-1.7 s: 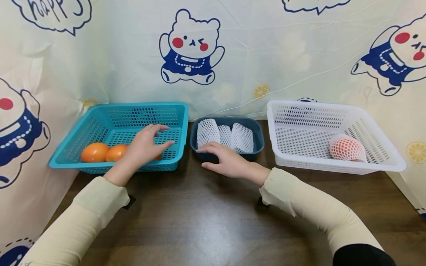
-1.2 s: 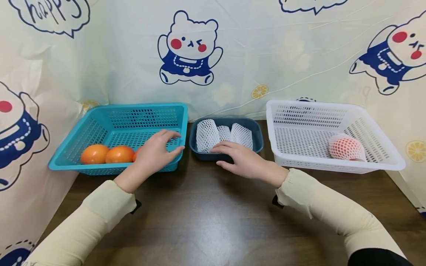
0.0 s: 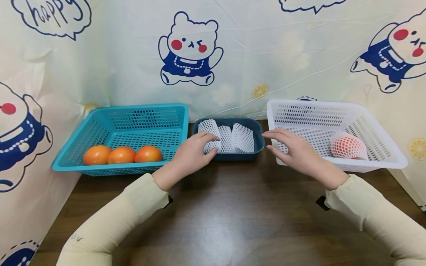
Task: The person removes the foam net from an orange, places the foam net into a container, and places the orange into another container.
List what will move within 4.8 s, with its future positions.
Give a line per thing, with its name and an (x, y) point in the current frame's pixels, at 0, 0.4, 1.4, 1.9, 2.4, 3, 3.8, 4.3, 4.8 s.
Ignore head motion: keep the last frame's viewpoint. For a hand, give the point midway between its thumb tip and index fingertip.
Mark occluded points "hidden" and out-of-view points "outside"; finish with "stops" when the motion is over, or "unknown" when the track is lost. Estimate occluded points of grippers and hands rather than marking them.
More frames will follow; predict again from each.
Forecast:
left hand: (212, 145) (230, 147) (258, 150) (265, 152) (268, 150) (271, 144) stops
right hand: (260, 142) (279, 139) (321, 134) (348, 131) (351, 132) (342, 138) (333, 141) stops

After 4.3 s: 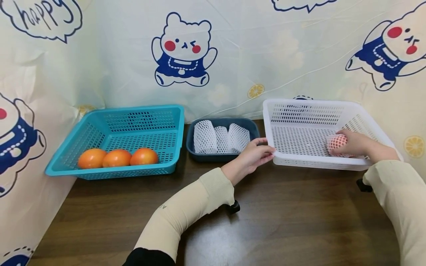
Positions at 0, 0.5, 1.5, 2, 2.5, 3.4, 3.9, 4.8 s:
orange: (341, 145) (342, 143) (336, 135) (323, 132) (313, 132) (287, 142) (271, 152) (257, 168)
white foam net: (339, 145) (340, 143) (334, 135) (321, 133) (312, 132) (285, 142) (271, 154) (256, 170)
left hand: (267, 144) (267, 144) (266, 144) (266, 145) (265, 145) (261, 150) (250, 154) (229, 165)
right hand: (330, 142) (330, 140) (321, 132) (310, 131) (298, 129) (271, 140) (258, 150) (243, 165)

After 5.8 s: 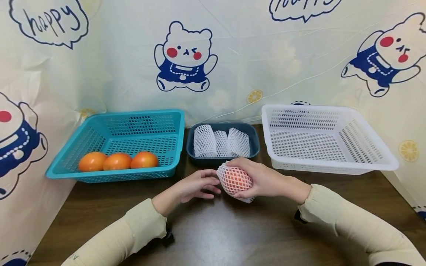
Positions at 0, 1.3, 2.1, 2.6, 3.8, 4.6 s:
orange: (236, 181) (232, 187) (238, 190) (240, 192) (237, 194) (235, 193)
white foam net: (236, 181) (231, 185) (237, 187) (239, 190) (236, 190) (234, 187)
left hand: (214, 179) (212, 181) (219, 182) (220, 181) (231, 183) (226, 182)

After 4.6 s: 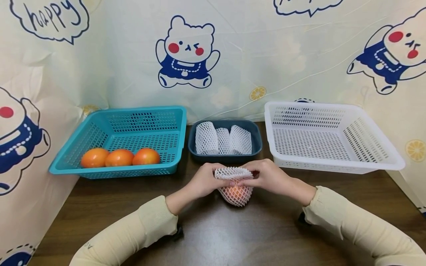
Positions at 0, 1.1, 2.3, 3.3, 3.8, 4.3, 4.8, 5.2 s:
white foam net: (235, 185) (232, 182) (235, 169) (240, 149) (232, 134) (229, 136) stops
left hand: (227, 180) (224, 181) (229, 180) (238, 187) stops
right hand: (232, 181) (233, 182) (234, 173) (236, 154) (229, 139) (229, 133) (226, 138) (225, 138)

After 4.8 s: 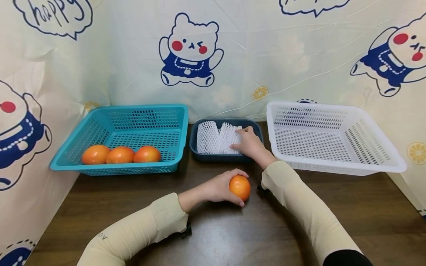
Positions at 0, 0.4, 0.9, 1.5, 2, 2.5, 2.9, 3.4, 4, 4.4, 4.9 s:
orange: (239, 188) (239, 187) (233, 174) (219, 162) (192, 152) (165, 140) (151, 131) (138, 131) (129, 131) (118, 132) (116, 135)
left hand: (240, 190) (240, 188) (234, 174) (221, 161) (193, 145) (165, 132) (150, 123) (136, 122) (128, 124) (115, 125) (111, 127)
right hand: (228, 138) (227, 137) (224, 135) (217, 134) (203, 143) (186, 154) (178, 149) (175, 150) stops

